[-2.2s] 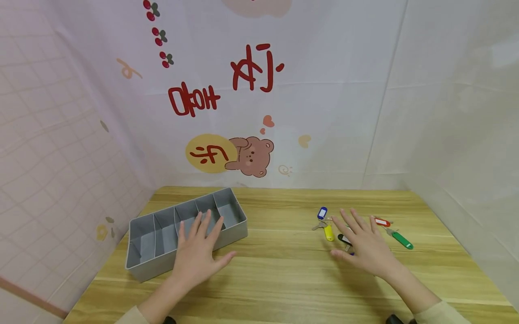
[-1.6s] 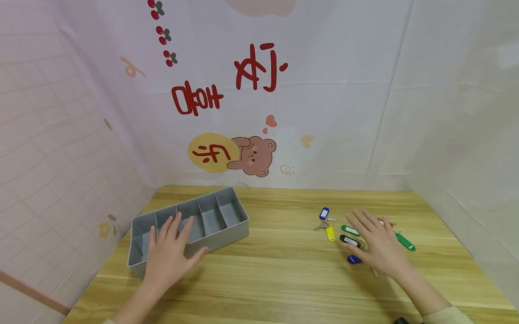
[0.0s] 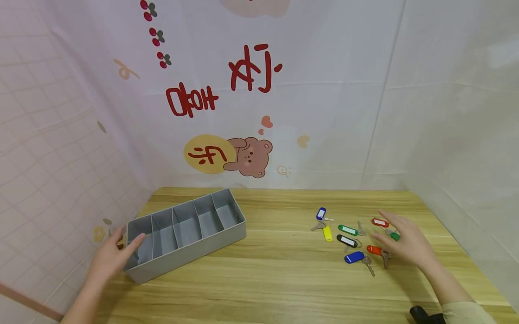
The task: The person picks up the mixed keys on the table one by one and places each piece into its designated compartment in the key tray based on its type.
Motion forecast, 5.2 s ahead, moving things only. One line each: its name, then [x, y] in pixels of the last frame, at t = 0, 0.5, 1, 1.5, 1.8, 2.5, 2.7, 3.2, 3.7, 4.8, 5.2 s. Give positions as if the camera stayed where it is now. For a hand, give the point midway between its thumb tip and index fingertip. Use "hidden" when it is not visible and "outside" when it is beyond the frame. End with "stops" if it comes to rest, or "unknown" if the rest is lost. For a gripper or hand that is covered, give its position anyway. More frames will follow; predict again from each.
gray five-compartment tray: [185, 234] [185, 234] [185, 234] [191, 235] [204, 237] [240, 244] [249, 246] [265, 248] stops
left hand: [129, 231] [127, 236] [129, 243] [134, 243] [149, 240] [186, 237] [196, 236] [210, 236] stops
right hand: [378, 224] [391, 223] [400, 225] [404, 226] [405, 228] [405, 229] [405, 229] [402, 230] [398, 232] stops

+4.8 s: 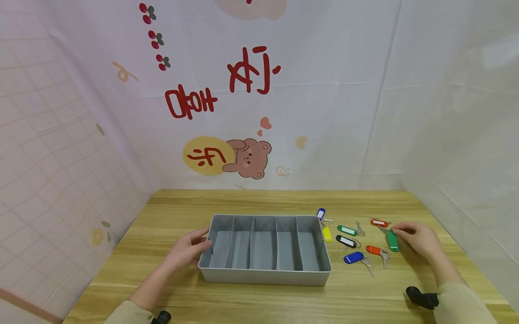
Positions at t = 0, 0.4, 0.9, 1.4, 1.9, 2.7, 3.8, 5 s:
key with green tag: [392, 238] [391, 236] [389, 231] [377, 224] [361, 221] [324, 223] [273, 226] [240, 226]
right hand: [395, 231] [396, 228] [395, 222] [384, 217] [368, 213] [327, 215] [273, 217] [237, 217]

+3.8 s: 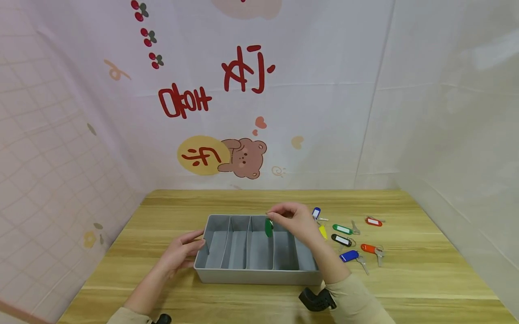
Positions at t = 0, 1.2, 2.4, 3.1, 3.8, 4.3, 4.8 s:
key with green tag: [268, 226] [235, 227] [221, 229] [218, 234] [218, 243] stops
right hand: [268, 216] [232, 217] [218, 221] [217, 226] [217, 223] [229, 224] [242, 228]

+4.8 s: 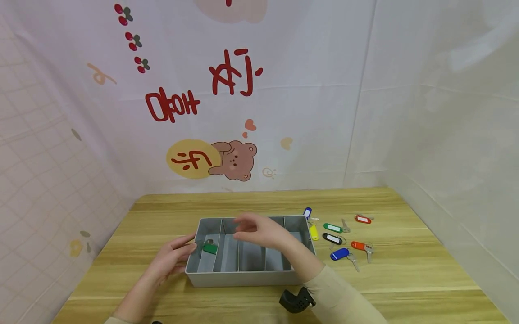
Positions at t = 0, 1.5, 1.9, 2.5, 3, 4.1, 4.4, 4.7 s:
right hand: [233, 231] [308, 222] [320, 220] [335, 219] [342, 222] [345, 229] stops

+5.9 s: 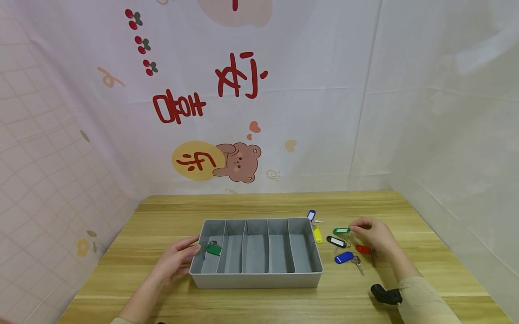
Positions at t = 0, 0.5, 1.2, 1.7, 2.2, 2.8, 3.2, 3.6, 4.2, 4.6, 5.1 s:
key with green tag: [342, 231] [346, 231] [342, 220] [336, 216] [324, 212] [304, 212] [283, 214] [269, 216] [251, 221] [242, 225] [229, 226]
right hand: [351, 229] [350, 224] [348, 214] [342, 208] [329, 205] [307, 203] [285, 204] [269, 207] [251, 211] [240, 215] [227, 217]

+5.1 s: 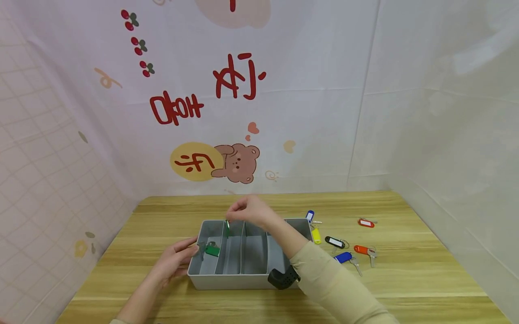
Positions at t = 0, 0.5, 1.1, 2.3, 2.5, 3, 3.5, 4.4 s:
key with green tag: [228, 229] [217, 234] [211, 242] [207, 267] stops
right hand: [226, 219] [215, 227] [210, 233] [208, 233] [212, 233] [227, 232] [248, 227] [282, 228]

